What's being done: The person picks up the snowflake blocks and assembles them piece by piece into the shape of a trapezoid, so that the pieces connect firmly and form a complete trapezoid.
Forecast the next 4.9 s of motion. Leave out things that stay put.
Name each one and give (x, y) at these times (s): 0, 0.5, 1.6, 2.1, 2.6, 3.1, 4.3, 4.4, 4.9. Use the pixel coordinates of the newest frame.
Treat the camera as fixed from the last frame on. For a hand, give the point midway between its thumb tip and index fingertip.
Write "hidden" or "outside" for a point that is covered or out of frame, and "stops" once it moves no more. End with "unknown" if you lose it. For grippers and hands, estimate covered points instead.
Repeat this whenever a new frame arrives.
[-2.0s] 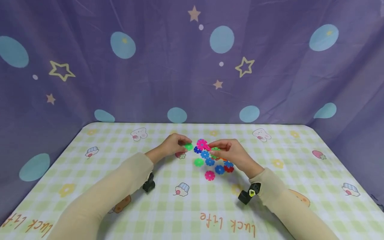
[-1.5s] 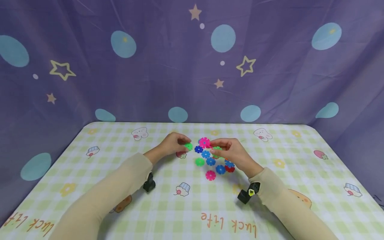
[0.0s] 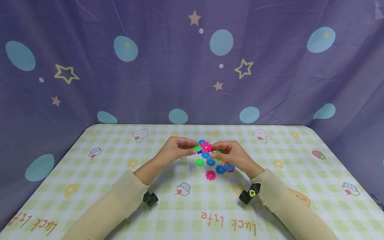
green snowflake block: (197, 149) (198, 148) (201, 149) (202, 149) (206, 146) stops
left hand: (191, 148) (191, 148) (195, 148) (196, 149) (194, 150) (194, 162) (193, 164) (193, 163) (190, 162)
right hand: (203, 152) (203, 151) (204, 148) (203, 149) (207, 147) stops

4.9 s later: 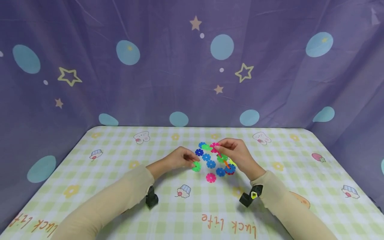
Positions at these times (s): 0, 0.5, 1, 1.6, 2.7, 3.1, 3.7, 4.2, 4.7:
green snowflake block: (196, 166) (196, 155) (194, 141) (197, 141) (200, 142) (201, 142) stops
left hand: (190, 164) (188, 153) (185, 139) (188, 139) (191, 140) (192, 141) stops

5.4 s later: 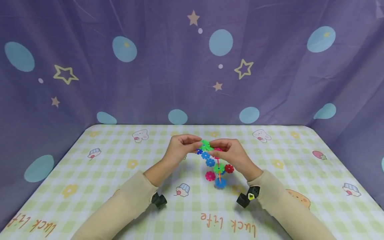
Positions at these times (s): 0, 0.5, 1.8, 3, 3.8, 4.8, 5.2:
multicolored snowflake block chain: (218, 165) (219, 164) (220, 164) (222, 157) (222, 158) (221, 159) (220, 161)
green snowflake block: (205, 145) (206, 144) (207, 143) (210, 139) (210, 140) (209, 143) (207, 144)
dark blue snowflake block: (199, 151) (199, 151) (198, 152) (198, 139) (198, 138) (198, 140) (198, 141)
left hand: (195, 141) (191, 147) (192, 151) (190, 138) stops
right hand: (202, 148) (204, 148) (205, 147) (208, 143) (208, 144) (207, 147) (205, 148)

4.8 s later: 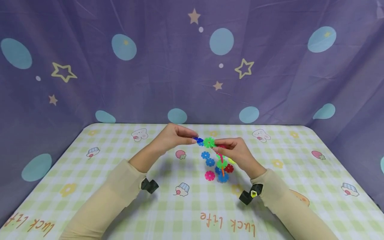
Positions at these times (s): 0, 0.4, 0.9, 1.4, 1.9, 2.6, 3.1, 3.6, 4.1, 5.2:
multicolored snowflake block chain: (221, 159) (220, 161) (221, 161) (219, 161) (225, 163) (227, 163) (227, 164) (228, 164) (232, 161) (228, 162)
green snowflake block: (209, 143) (207, 144) (208, 144) (207, 144) (209, 148) (209, 150) (209, 151) (210, 151) (217, 147) (214, 149)
dark blue snowflake block: (199, 140) (199, 141) (200, 140) (200, 141) (202, 145) (202, 148) (201, 149) (202, 150) (210, 143) (206, 145)
left hand: (190, 138) (190, 139) (192, 138) (193, 140) (196, 145) (196, 148) (196, 149) (198, 149) (198, 158) (203, 175)

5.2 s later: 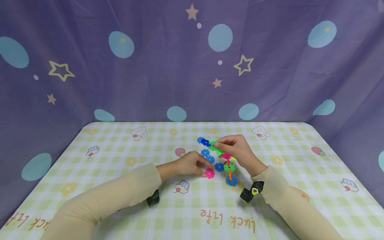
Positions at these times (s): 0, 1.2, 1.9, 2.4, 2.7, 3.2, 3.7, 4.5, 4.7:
pink snowflake block: (209, 173) (195, 151) (196, 138) (197, 139) (198, 138) (200, 140) (201, 141) (203, 140) (201, 137)
left hand: (203, 173) (189, 150) (189, 136) (191, 136) (191, 136) (193, 139) (195, 139) (197, 138) (195, 135)
right hand: (208, 145) (209, 144) (208, 146) (208, 146) (208, 146) (205, 145) (201, 147) (201, 145) (199, 143)

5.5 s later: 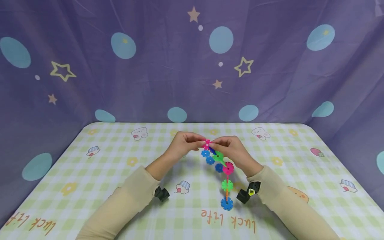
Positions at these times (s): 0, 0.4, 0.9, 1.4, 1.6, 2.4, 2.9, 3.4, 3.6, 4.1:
multicolored snowflake block chain: (228, 170) (232, 171) (234, 173) (234, 173) (233, 173) (233, 176) (232, 178) (217, 181) (208, 181) (199, 181)
green snowflake block: (223, 162) (227, 163) (229, 164) (230, 164) (230, 165) (230, 166) (230, 167) (220, 170) (214, 171) (206, 173)
green snowflake block: (218, 157) (224, 156) (225, 157) (226, 158) (226, 158) (226, 160) (226, 161) (219, 163) (215, 164) (209, 167)
dark blue snowflake block: (212, 151) (218, 149) (220, 151) (222, 152) (222, 152) (224, 154) (224, 154) (221, 155) (217, 157) (213, 161)
pink snowflake block: (207, 145) (214, 143) (216, 145) (217, 146) (217, 146) (220, 147) (221, 147) (221, 148) (220, 149) (216, 155)
light blue snowflake block: hidden (201, 141) (201, 141) (201, 141) (201, 141) (201, 137) (203, 143) (204, 153) (205, 155) (206, 157)
left hand: (199, 140) (193, 136) (194, 138) (195, 141) (195, 141) (195, 137) (195, 143) (198, 153) (199, 156) (200, 157)
right hand: (203, 144) (210, 144) (212, 146) (212, 145) (212, 145) (212, 145) (215, 145) (216, 147) (214, 149) (212, 154)

